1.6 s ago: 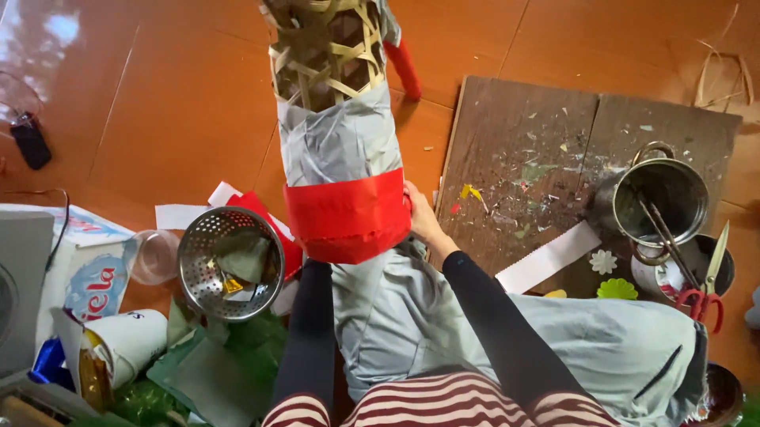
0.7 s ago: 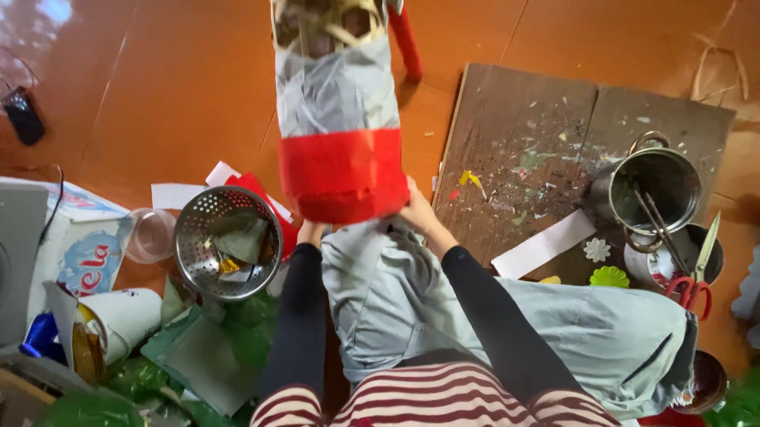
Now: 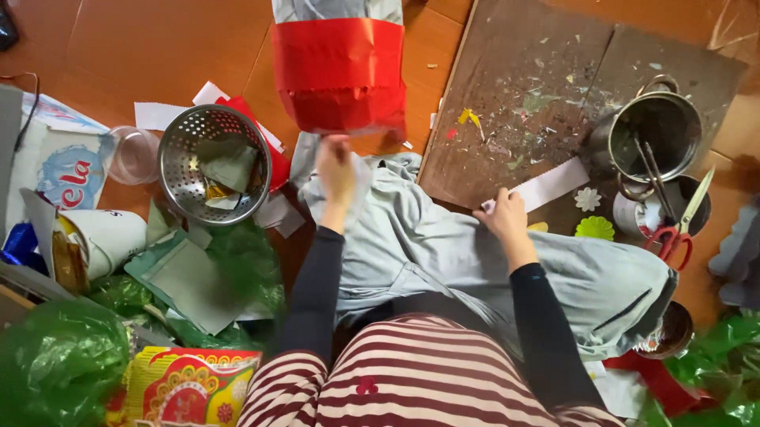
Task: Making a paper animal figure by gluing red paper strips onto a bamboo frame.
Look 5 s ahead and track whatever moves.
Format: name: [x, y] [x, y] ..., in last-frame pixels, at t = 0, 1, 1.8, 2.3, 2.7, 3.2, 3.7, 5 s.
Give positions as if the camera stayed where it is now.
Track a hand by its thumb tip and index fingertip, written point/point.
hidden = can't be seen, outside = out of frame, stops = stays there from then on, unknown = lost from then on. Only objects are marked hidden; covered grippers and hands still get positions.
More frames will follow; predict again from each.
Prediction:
red paper strip with white back: [537, 190] [461, 197] [447, 196] [457, 189] [459, 189] [464, 182] [459, 188] [446, 227]
thin glue brush stick: [654, 176] [623, 188] [536, 200] [480, 208] [476, 211] [480, 267] [475, 178] [650, 204]
left hand: [345, 143]/[345, 139] [440, 197]/[441, 198] [449, 194]/[444, 186] [450, 200]/[456, 196] [453, 213]/[459, 213] [450, 207]/[459, 207] [445, 210]/[451, 209] [434, 217]/[431, 211]
right hand: [474, 209]/[494, 196] [619, 204]/[630, 198] [581, 214]/[575, 210] [495, 227]/[494, 213] [491, 240]/[484, 224] [496, 300]/[489, 283] [478, 213]/[478, 195] [450, 216]/[448, 204]

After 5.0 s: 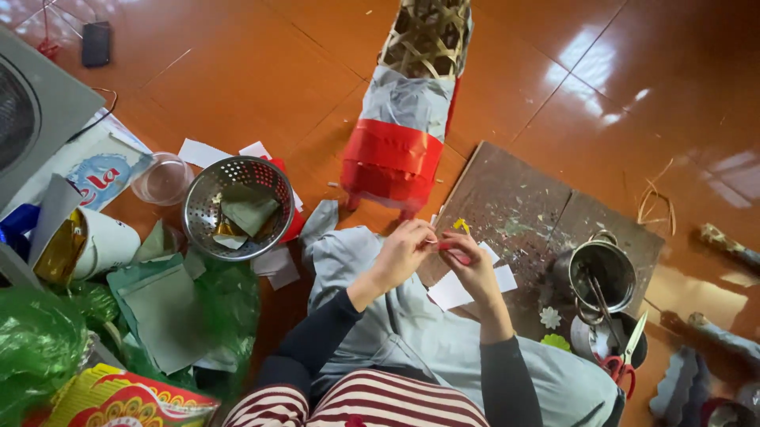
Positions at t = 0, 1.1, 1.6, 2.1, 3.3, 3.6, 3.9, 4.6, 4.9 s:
red paper strip with white back: [446, 246] [401, 115] [405, 123] [391, 105] stops
red paper strip with white back: [484, 254] [484, 254] [484, 254] [484, 254] [469, 247] [469, 255] [465, 256] [447, 243] [444, 238]
thin glue brush stick: [601, 300] [601, 300] [601, 300] [601, 300] [590, 267] [589, 270] [586, 284] [497, 302] [454, 238]
left hand: [432, 247]/[432, 241] [346, 94]/[337, 118] [354, 114]/[371, 119] [343, 108]/[346, 93] [446, 275]/[432, 256] [442, 279]/[434, 257] [437, 274]/[433, 265] [437, 264]/[433, 260] [435, 262]/[432, 254]
right hand: [442, 256]/[442, 245] [456, 133]/[447, 141] [449, 141]/[433, 130] [453, 141]/[463, 121] [564, 276]/[564, 270] [588, 291]/[589, 289] [564, 301]/[566, 304] [510, 295]/[504, 286] [470, 270]/[466, 251]

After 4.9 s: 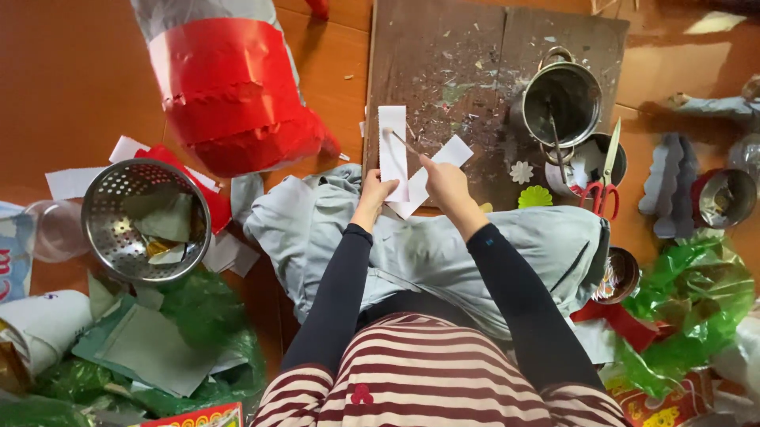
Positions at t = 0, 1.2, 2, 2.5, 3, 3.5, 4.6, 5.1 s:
red paper strip with white back: [393, 152] [391, 144] [395, 154] [392, 164] [301, 145] outside outside outside
thin glue brush stick: [405, 144] [415, 140] [558, 117] [547, 126] stops
left hand: [397, 179]/[391, 171] [388, 174]/[395, 172] [387, 178]/[398, 177] [366, 167]/[371, 163] [266, 153]/[257, 145] outside/[100, 15] outside [110, 28]/[147, 13]
right hand: [433, 175]/[422, 156] [431, 182]/[426, 156] [553, 153]/[553, 145] [394, 176]/[394, 169] [373, 131]/[366, 123] outside outside [297, 10]/outside

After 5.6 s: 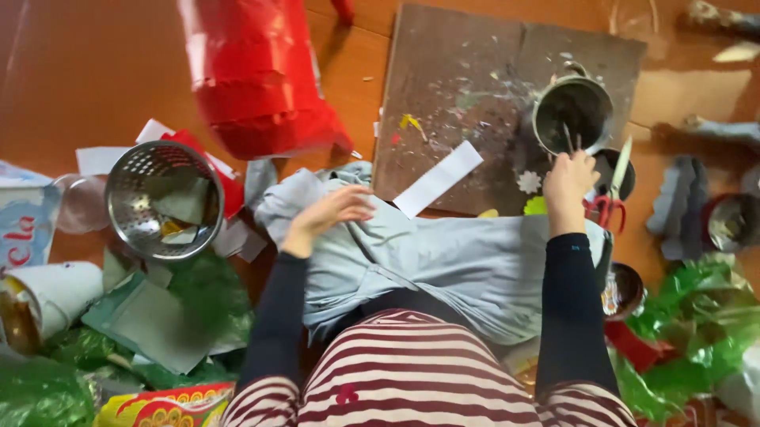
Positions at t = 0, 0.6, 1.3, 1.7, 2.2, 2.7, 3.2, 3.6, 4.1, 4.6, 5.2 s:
red paper strip with white back: [437, 179] [440, 179] [417, 168] [413, 167] [411, 168] [413, 167] [410, 164] [409, 167] [423, 187] [384, 179] outside
thin glue brush stick: [569, 142] [572, 149] [532, 143] [518, 141] [416, 145] [422, 235] [423, 155] [479, 141] [549, 161] stops
left hand: [360, 207]/[371, 194] [417, 202]/[407, 187] [411, 190]/[414, 185] [409, 193]/[417, 183] [409, 196]/[415, 193] [408, 196]/[415, 193] [404, 194]/[412, 192] [404, 194]/[411, 192] [410, 200]/[419, 198] [361, 190]/[367, 179] outside
right hand: [552, 169]/[561, 162] [585, 181]/[585, 177] [527, 179]/[517, 175] [524, 176]/[511, 173] [440, 175]/[433, 162] [448, 261]/[442, 250] [440, 193]/[434, 171] [487, 178]/[480, 154] [430, 214]/[424, 205] [401, 177]/[392, 160] outside

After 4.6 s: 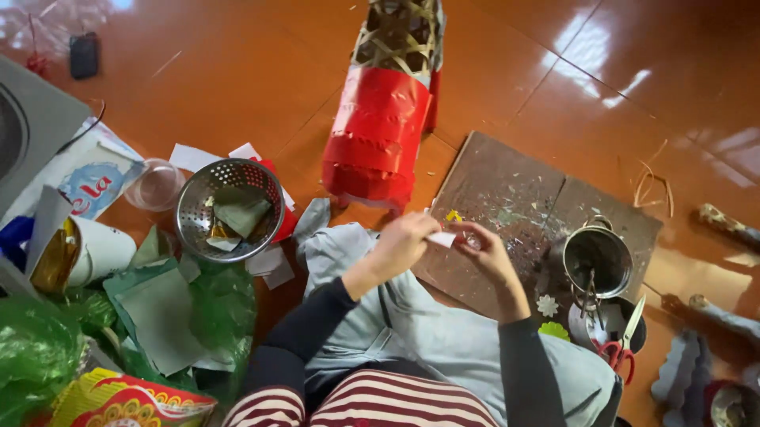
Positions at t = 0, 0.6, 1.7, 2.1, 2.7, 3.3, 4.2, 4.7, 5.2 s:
red paper strip with white back: [444, 238] [385, 69] [386, 75] [389, 69] [392, 65] hidden hidden hidden hidden
long folded red paper strip: outside outside outside outside outside outside outside outside [515, 297]
left hand: [425, 238]/[434, 231] [311, 36]/[334, 48] [346, 52]/[366, 54] [332, 54]/[343, 42] [308, 61]/[326, 62] [383, 231]/[393, 248] [435, 274]/[437, 281] [437, 274]/[440, 279] [463, 294]/[475, 283]
right hand: [455, 244]/[452, 227] [453, 79]/[445, 83] [425, 92]/[402, 88] [447, 84]/[447, 66] [438, 102]/[437, 88] [475, 272]/[470, 264] outside outside [488, 312]/[502, 285]

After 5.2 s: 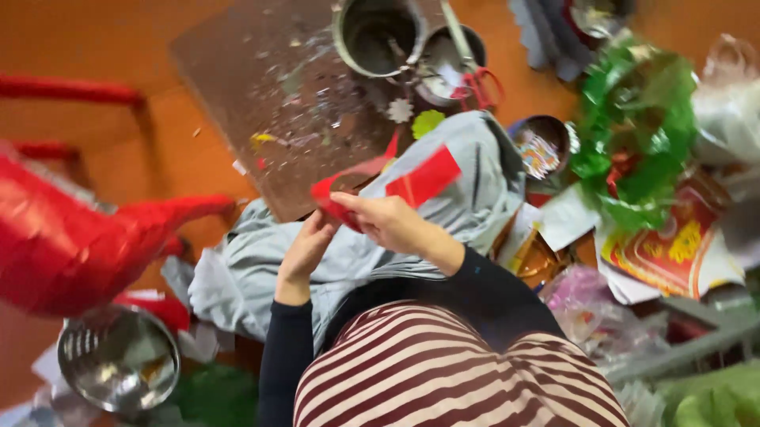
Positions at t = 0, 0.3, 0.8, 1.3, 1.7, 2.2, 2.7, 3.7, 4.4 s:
red-handled scissors: [470, 66] [470, 66] [484, 58] [503, 55] [433, 147] [328, 197] [291, 214] [353, 118] [357, 117]
long folded red paper strip: [356, 193] [321, 195] [296, 215] [270, 225] [201, 215] [203, 232] [188, 242] [260, 172] [269, 170]
left hand: [336, 224]/[341, 196] [327, 236]/[314, 202] [296, 217]/[278, 190] [266, 212]/[251, 193] [206, 192]/[165, 167] [227, 207]/[186, 169] [243, 216]/[176, 177] [252, 216]/[256, 212] [254, 215]/[257, 208]
right hand: [362, 220]/[340, 194] [328, 192]/[322, 159] [495, 75]/[503, 74] [500, 72]/[519, 34] [424, 148]/[417, 144] [339, 221]/[328, 214] [296, 238]/[291, 237] [374, 98]/[341, 137] [373, 106]/[348, 141]

